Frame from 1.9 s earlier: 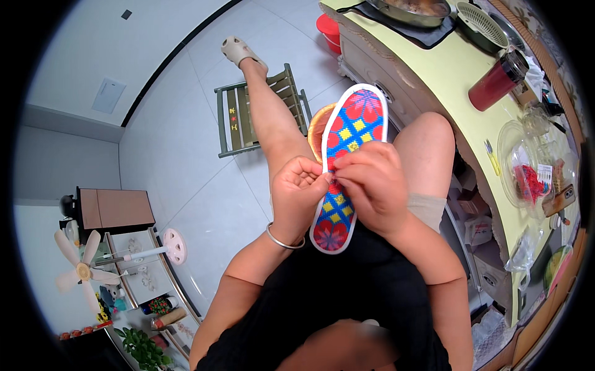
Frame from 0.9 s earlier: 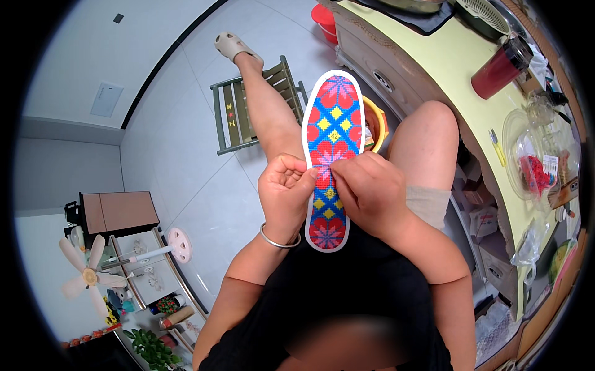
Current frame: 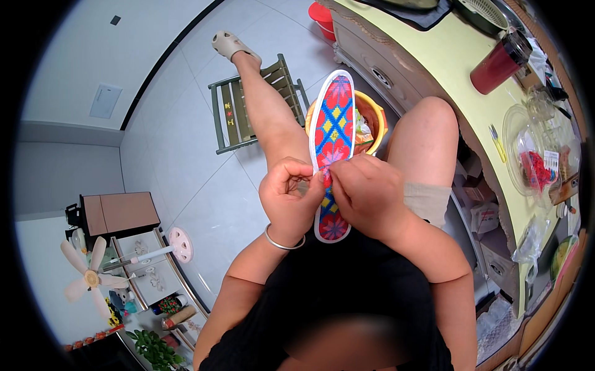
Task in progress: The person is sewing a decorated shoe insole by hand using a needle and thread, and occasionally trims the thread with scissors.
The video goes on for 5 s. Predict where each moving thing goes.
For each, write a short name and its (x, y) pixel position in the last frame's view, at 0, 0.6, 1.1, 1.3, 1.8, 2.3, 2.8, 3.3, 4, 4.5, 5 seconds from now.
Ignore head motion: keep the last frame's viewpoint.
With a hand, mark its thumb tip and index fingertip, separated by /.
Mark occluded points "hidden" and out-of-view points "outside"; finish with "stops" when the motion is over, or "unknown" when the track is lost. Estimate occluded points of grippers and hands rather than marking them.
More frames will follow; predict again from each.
colorful embroidered insole: (333, 152) (335, 144) (360, 162) (309, 147) (273, 154) (278, 155) (300, 154) (354, 159) (349, 151) (307, 147) (331, 152)
needle with red thread: (327, 169) (325, 164) (387, 140) (407, 133) (379, 137) (310, 162) (319, 160) (324, 164) (332, 170) (518, 126) (329, 161)
left hand: (321, 173)/(311, 169) (316, 169)/(309, 160) (326, 168)/(327, 160) (298, 157)/(308, 156) (288, 149)/(300, 158) (303, 153)/(314, 165) (307, 160)/(318, 163) (329, 171)/(328, 162) (335, 170)/(334, 158) (295, 155)/(290, 149) (316, 165)/(310, 159)
right hand: (338, 177)/(344, 179) (348, 161)/(348, 156) (358, 145)/(352, 140) (431, 111)/(428, 110) (393, 138)/(392, 129) (325, 171)/(327, 167) (333, 164)/(330, 161) (348, 161)/(346, 142) (345, 171)/(345, 168) (551, 136)/(548, 128) (343, 166)/(341, 162)

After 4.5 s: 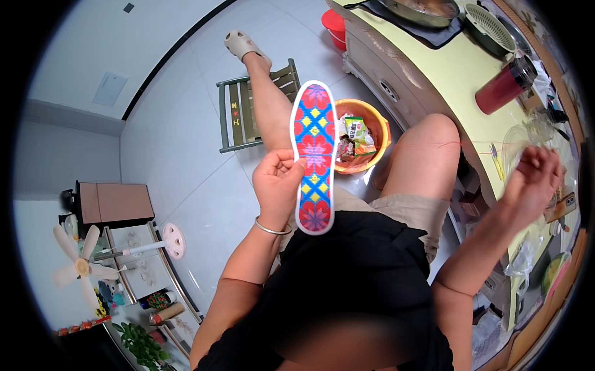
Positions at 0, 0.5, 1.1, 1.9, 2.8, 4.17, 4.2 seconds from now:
colorful embroidered insole: (315, 153) (340, 159) (343, 160) (346, 155) (262, 156) (288, 164) (289, 164)
needle with red thread: (517, 145) (338, 168) (338, 170) (338, 172) (495, 147) (324, 174) (324, 174)
left hand: (303, 160)/(299, 154) (324, 171)/(319, 165) (329, 175)/(323, 167) (329, 176)/(322, 169) (259, 154)/(275, 148) (314, 164)/(326, 177) (314, 163)/(326, 177)
right hand: (547, 155)/(545, 148) (351, 174)/(350, 169) (351, 177)/(353, 176) (348, 175)/(354, 172) (512, 138)/(512, 134) (335, 184)/(337, 169) (335, 184)/(337, 169)

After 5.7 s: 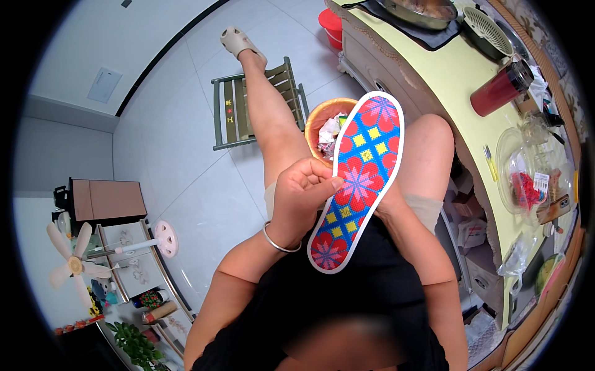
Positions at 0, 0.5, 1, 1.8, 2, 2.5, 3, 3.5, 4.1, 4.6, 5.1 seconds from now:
colorful embroidered insole: (361, 177) (346, 160) (306, 146) (336, 152) (336, 152) (340, 151) (342, 150) (366, 176) (342, 166) (279, 159) (280, 161)
needle with red thread: hidden (345, 165) (519, 151) (333, 165) (333, 166) (332, 169) (330, 163) (367, 159) (403, 156) (352, 165) (314, 171)
left hand: (338, 179)/(334, 177) (330, 171)/(324, 167) (295, 157)/(290, 157) (320, 169)/(311, 166) (320, 169)/(312, 166) (324, 173)/(315, 172) (320, 167)/(314, 163) (336, 178)/(336, 170) (312, 165)/(314, 163) (299, 161)/(302, 170) (307, 168)/(304, 189)
right hand: (351, 168)/(347, 149) (362, 167)/(364, 162) (544, 163)/(544, 155) (344, 174)/(346, 170) (344, 175)/(345, 171) (341, 181)/(345, 182) (365, 159)/(367, 157) (362, 161)/(352, 150) (426, 134)/(425, 134) (370, 157)/(369, 151) (327, 179)/(331, 175)

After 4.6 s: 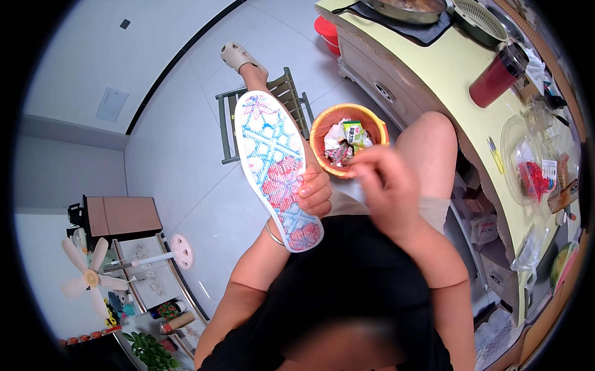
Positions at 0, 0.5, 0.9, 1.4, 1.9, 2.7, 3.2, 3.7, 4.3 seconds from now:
colorful embroidered insole: (278, 171) (280, 173) (309, 171) (342, 170) (332, 165) (331, 160) (333, 160) (337, 156) (356, 174)
needle with red thread: (347, 172) (310, 180) (321, 181) (333, 179) (348, 176) (325, 177) (327, 176) (325, 176) hidden
left hand: (298, 171)/(301, 180) (306, 177)/(304, 197) (309, 178)/(320, 188) (320, 178)/(318, 176) (314, 175)/(310, 175) (314, 177)/(306, 175) (318, 179)/(310, 176) (323, 182)/(315, 179) (325, 182)/(329, 175)
right hand: (363, 162)/(362, 156) (323, 187)/(326, 183) (331, 185)/(333, 179) (372, 151)/(375, 139) (396, 165)/(389, 162) (338, 185)/(336, 178) (338, 184)/(336, 178) (331, 186)/(332, 175) (350, 168)/(341, 159)

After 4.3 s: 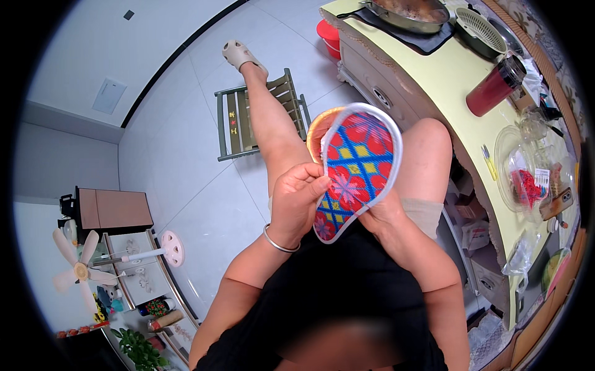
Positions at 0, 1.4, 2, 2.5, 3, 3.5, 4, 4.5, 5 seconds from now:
colorful embroidered insole: (356, 174) (276, 167) (334, 167) (340, 162) (298, 153) (333, 158) (337, 158) (344, 154) (358, 179)
needle with red thread: hidden (309, 174) (318, 172) (325, 171) (509, 157) (326, 171) (325, 172) (328, 171) (380, 157)
left hand: (325, 180)/(329, 174) (301, 170)/(302, 185) (316, 175)/(324, 173) (319, 175)/(316, 172) (286, 164)/(282, 164) (315, 174)/(309, 172) (319, 177)/(312, 174) (323, 178)/(315, 179) (324, 180)/(327, 175)
right hand: (349, 168)/(341, 159) (325, 181)/(320, 174) (339, 174)/(338, 165) (346, 171)/(344, 166) (543, 155)/(542, 152) (338, 177)/(338, 173) (336, 179)/(339, 179) (331, 180)/(335, 172) (351, 164)/(341, 152)

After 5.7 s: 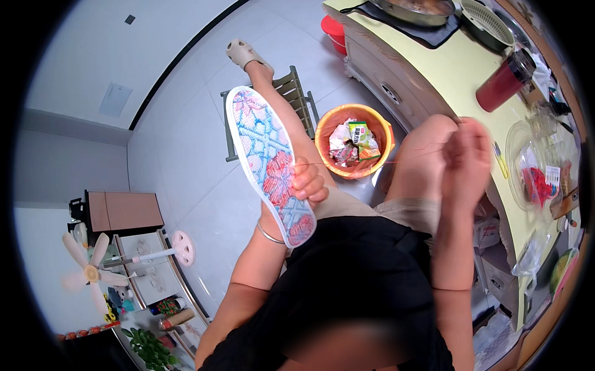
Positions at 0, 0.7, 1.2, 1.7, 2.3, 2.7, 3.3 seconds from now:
colorful embroidered insole: (272, 165) (281, 169) (289, 170) (351, 166) (313, 153) (341, 157) (346, 157)
needle with red thread: (450, 141) (315, 177) (321, 181) (379, 172) (460, 161) (343, 168) (335, 173)
left hand: (288, 167)/(293, 172) (308, 174)/(311, 187) (312, 175)/(319, 188) (324, 175)/(326, 172) (297, 161)/(294, 163) (323, 170)/(318, 170) (327, 176)/(321, 174)
right hand: (464, 131)/(463, 124) (330, 188)/(331, 183) (334, 190)/(337, 185) (365, 157)/(364, 150) (497, 158)/(494, 149) (359, 174)/(357, 167) (347, 182)/(352, 186)

